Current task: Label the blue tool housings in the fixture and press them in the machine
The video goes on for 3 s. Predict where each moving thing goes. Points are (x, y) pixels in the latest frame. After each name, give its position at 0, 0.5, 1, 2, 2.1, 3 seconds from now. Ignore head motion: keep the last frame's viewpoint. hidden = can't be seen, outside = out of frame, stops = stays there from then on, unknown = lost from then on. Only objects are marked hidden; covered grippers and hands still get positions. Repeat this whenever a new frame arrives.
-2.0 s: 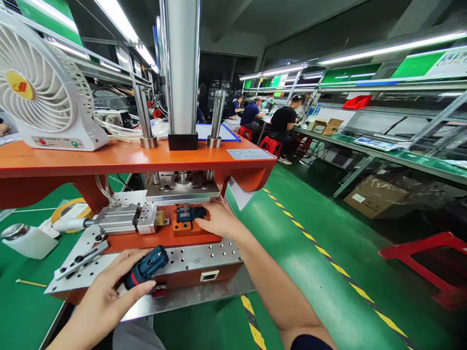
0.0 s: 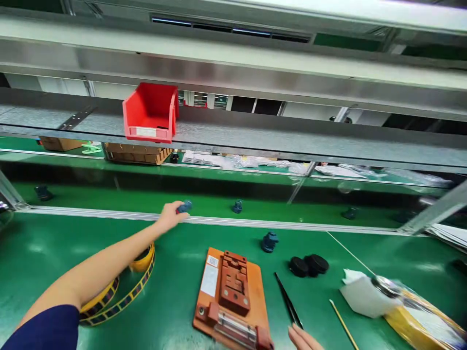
blue tool housing with label: (184, 207) hidden hidden (133, 201) stops
blue tool housing: (238, 206) (238, 206) (238, 206) (230, 242) (228, 259) (227, 318)
black round cap: (298, 266) (298, 266) (299, 264) (269, 276) (264, 285) (255, 345)

